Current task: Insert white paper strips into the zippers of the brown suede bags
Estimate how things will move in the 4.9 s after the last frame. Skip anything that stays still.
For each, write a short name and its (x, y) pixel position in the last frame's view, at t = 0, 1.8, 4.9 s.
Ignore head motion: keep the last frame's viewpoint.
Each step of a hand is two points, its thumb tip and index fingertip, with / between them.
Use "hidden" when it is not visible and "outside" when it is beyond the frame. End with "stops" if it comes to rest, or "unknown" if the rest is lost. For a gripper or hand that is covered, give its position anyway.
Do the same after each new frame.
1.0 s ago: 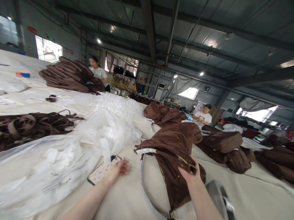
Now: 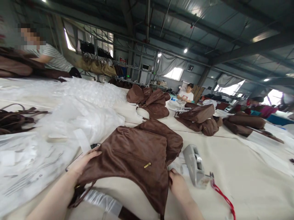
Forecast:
small white paper strip: hidden (144, 155) (140, 160)
left hand: (104, 150)/(106, 149) (145, 155)/(147, 149) (142, 160)/(142, 162)

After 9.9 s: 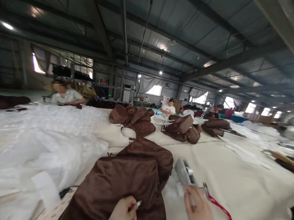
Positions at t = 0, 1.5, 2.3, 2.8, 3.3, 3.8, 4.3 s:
left hand: (138, 206)/(136, 213) (136, 206)/(137, 214) (133, 212)/(139, 205) (138, 206)/(137, 209) (135, 210)/(140, 207) (136, 210)/(135, 218) (134, 210)/(138, 212)
right hand: (186, 195)/(182, 188) (200, 206)/(199, 209) (139, 206)/(139, 214) (136, 211)/outside (141, 207)/(142, 212) (142, 207)/(141, 217) (140, 208)/outside

